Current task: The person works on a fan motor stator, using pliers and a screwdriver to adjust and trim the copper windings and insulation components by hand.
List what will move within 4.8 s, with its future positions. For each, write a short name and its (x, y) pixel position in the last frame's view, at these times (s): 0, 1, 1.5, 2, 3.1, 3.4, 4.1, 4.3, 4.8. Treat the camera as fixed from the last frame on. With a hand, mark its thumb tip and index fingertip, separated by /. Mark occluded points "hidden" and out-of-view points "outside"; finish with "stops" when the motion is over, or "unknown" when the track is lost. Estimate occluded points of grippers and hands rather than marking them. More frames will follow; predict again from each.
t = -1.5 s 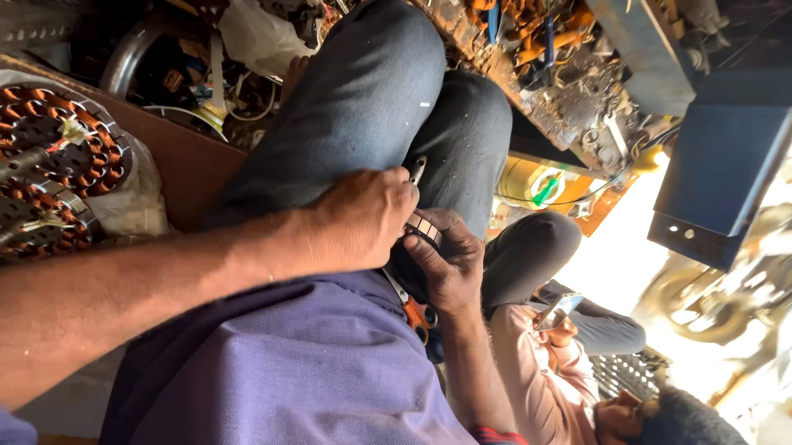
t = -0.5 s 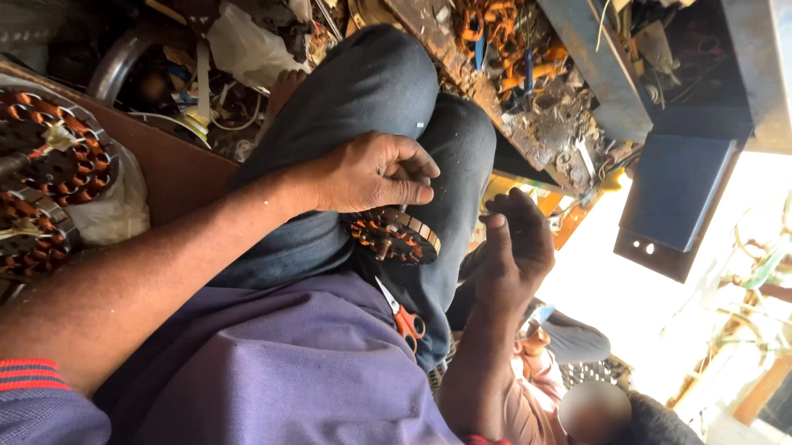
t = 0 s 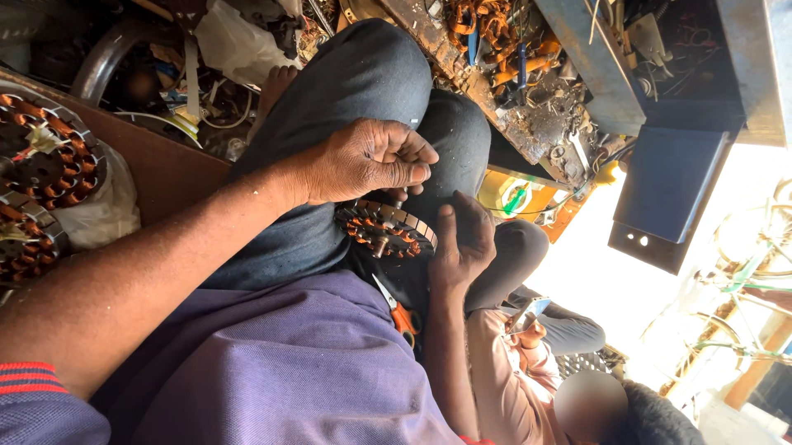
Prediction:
left hand: (423, 176)/(431, 167) (421, 175)/(431, 167) (419, 175)/(429, 166) (417, 173)/(426, 165) (412, 183)/(418, 173) (411, 179)/(419, 169) (417, 174)/(416, 172) stops
right hand: (447, 209)/(458, 196) (447, 206)/(455, 196) (446, 207)/(452, 198) (459, 203)/(470, 192) (772, 1)/outside outside (433, 178)/(427, 178) (501, 172)/(484, 175) (770, 20)/outside

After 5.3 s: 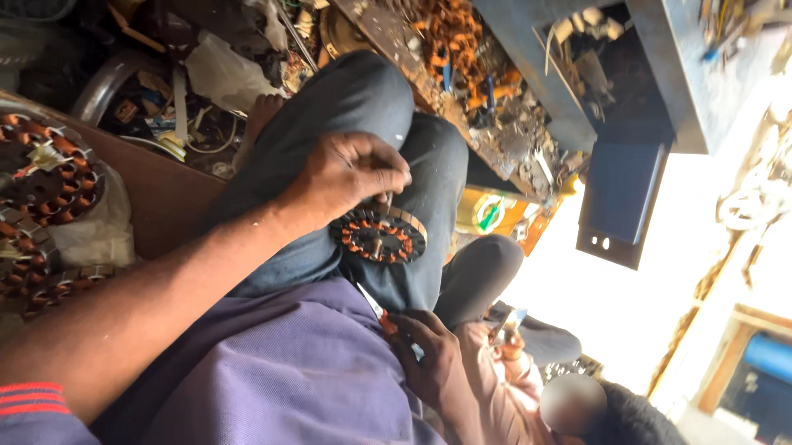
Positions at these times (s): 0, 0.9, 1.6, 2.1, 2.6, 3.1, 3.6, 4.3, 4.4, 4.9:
orange-handled scissors: (385, 319) (382, 276) (414, 264) (372, 268) (367, 269) (401, 305) (404, 330) stops
small white insulation paper piece: (405, 202) (396, 227) (381, 212) (383, 220) (378, 221) (372, 207) (403, 253) (393, 256) (391, 258) (375, 240)
left hand: (401, 178)/(401, 170) (392, 226)/(383, 196) (381, 215)/(390, 201) (380, 218)/(370, 196) (374, 220)/(364, 201) (374, 215)/(385, 198) (395, 247)/(406, 229) (396, 262)/(390, 237) (389, 261)/(382, 234) (380, 244)/(381, 229)
right hand: (392, 336)/(391, 317) (370, 312)/(381, 253) (397, 287)/(412, 242) (356, 301)/(372, 248) (354, 298)/(366, 248) (402, 321)/(409, 287) (416, 263)/(415, 253) (397, 264)/(400, 256) (389, 268)/(392, 258) (382, 283)/(385, 253)

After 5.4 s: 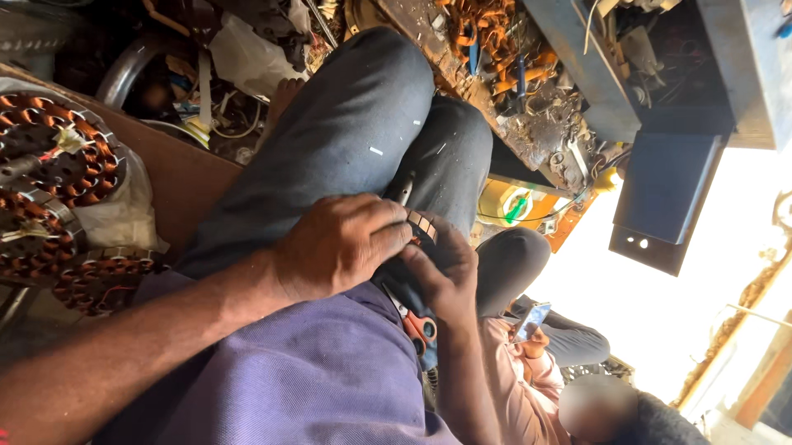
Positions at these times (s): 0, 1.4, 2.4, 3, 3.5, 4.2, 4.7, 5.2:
copper-wound fan stator with shaft: (415, 229) (416, 229) (399, 230) (415, 232) (413, 207) (441, 204) (405, 201) (405, 201)
left hand: (397, 250)/(406, 231) (403, 254)/(387, 251) (401, 225)/(403, 198) (400, 249)/(408, 235) (418, 205)/(423, 194) (421, 212)/(415, 202) (446, 152)/(447, 138) (429, 146)/(432, 137)
right hand: (406, 252)/(412, 219) (406, 243)/(408, 223) (413, 235)/(414, 215) (407, 238)/(415, 209) (415, 220)/(442, 188) (426, 219)/(438, 197) (440, 226)/(443, 194) outside

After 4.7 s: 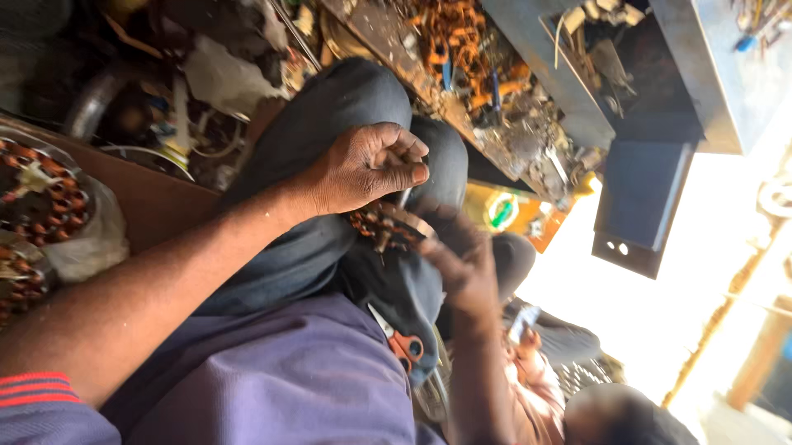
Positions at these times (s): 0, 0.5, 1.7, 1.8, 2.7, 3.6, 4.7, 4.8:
orange-handled scissors: (397, 341) (397, 341) (398, 341) (397, 332) (374, 294) (375, 295) (364, 303) (364, 306)
left hand: (425, 175)/(428, 161) (411, 168)/(414, 159) (383, 249)/(385, 243) (384, 250)/(385, 244) (380, 257)/(378, 255) (380, 253)/(377, 234) (378, 252)/(370, 229) (376, 252)/(370, 227)
right hand: (425, 246)/(427, 214) (673, 17)/(674, 4) (407, 369)/(402, 325) (399, 358)/(400, 316) (364, 323)/(374, 277) (365, 324)/(379, 274) (355, 338)/(360, 282) (355, 340)/(358, 285)

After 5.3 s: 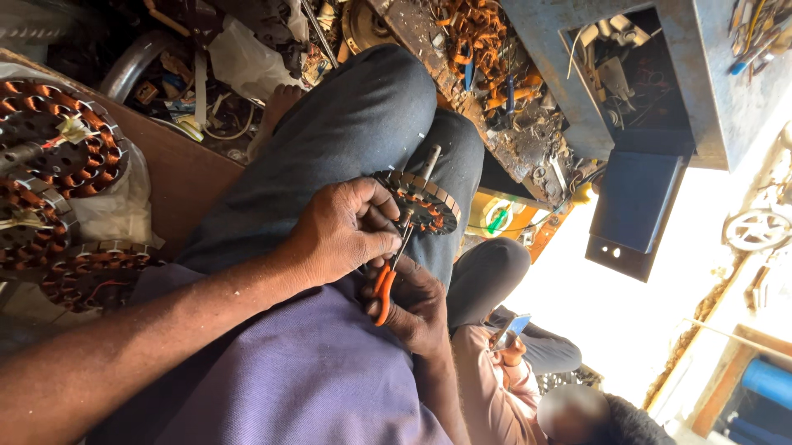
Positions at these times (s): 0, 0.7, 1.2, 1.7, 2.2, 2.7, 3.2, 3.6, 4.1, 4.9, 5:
orange-handled scissors: (386, 277) (386, 279) (382, 274) (397, 320) (408, 322) stops
small white insulation paper piece: (400, 242) (391, 231) (388, 233) (397, 233) (414, 253) (411, 268) hidden hidden hidden hidden hidden
left hand: (394, 242)/(392, 221) (388, 228)/(382, 206) (384, 230)/(376, 206) (395, 239)/(405, 228) (411, 244)/(415, 222) (409, 266)/(403, 245) (410, 255)/(403, 231) (415, 209)/(423, 205) (440, 227)/(443, 210) (443, 231)/(444, 216) (441, 230)/(440, 216)
right hand: (368, 307)/(378, 257) (374, 316)/(383, 259) (366, 305)/(374, 256) (406, 338)/(401, 329) (423, 264)/(425, 249) (413, 273)/(414, 264) (410, 263)/(413, 250) (440, 251)/(449, 234) (443, 220)/(450, 191) (439, 221)/(449, 202) (440, 220)/(449, 203)

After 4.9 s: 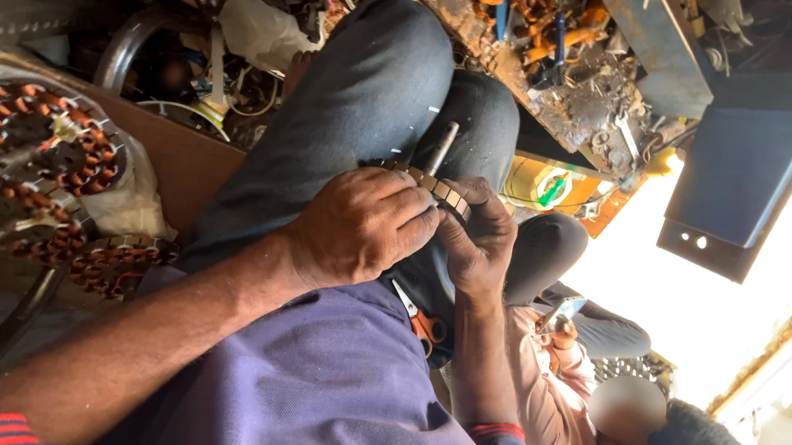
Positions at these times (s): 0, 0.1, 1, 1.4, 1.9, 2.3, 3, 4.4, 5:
left hand: (428, 233)/(431, 215) (427, 231)/(427, 215) (417, 217)/(424, 183) (418, 205)/(422, 185) (406, 206)/(411, 183) (416, 200)/(417, 181) (412, 191)/(415, 175) (404, 169)/(414, 134) (407, 162)/(413, 128)
right hand: (434, 217)/(446, 193) (434, 216)/(446, 195) (426, 221)/(440, 196) (433, 212)/(441, 194) (413, 212)/(432, 191) (417, 213)/(437, 188) (428, 211)/(436, 172) (732, 21)/outside (789, 22)/outside

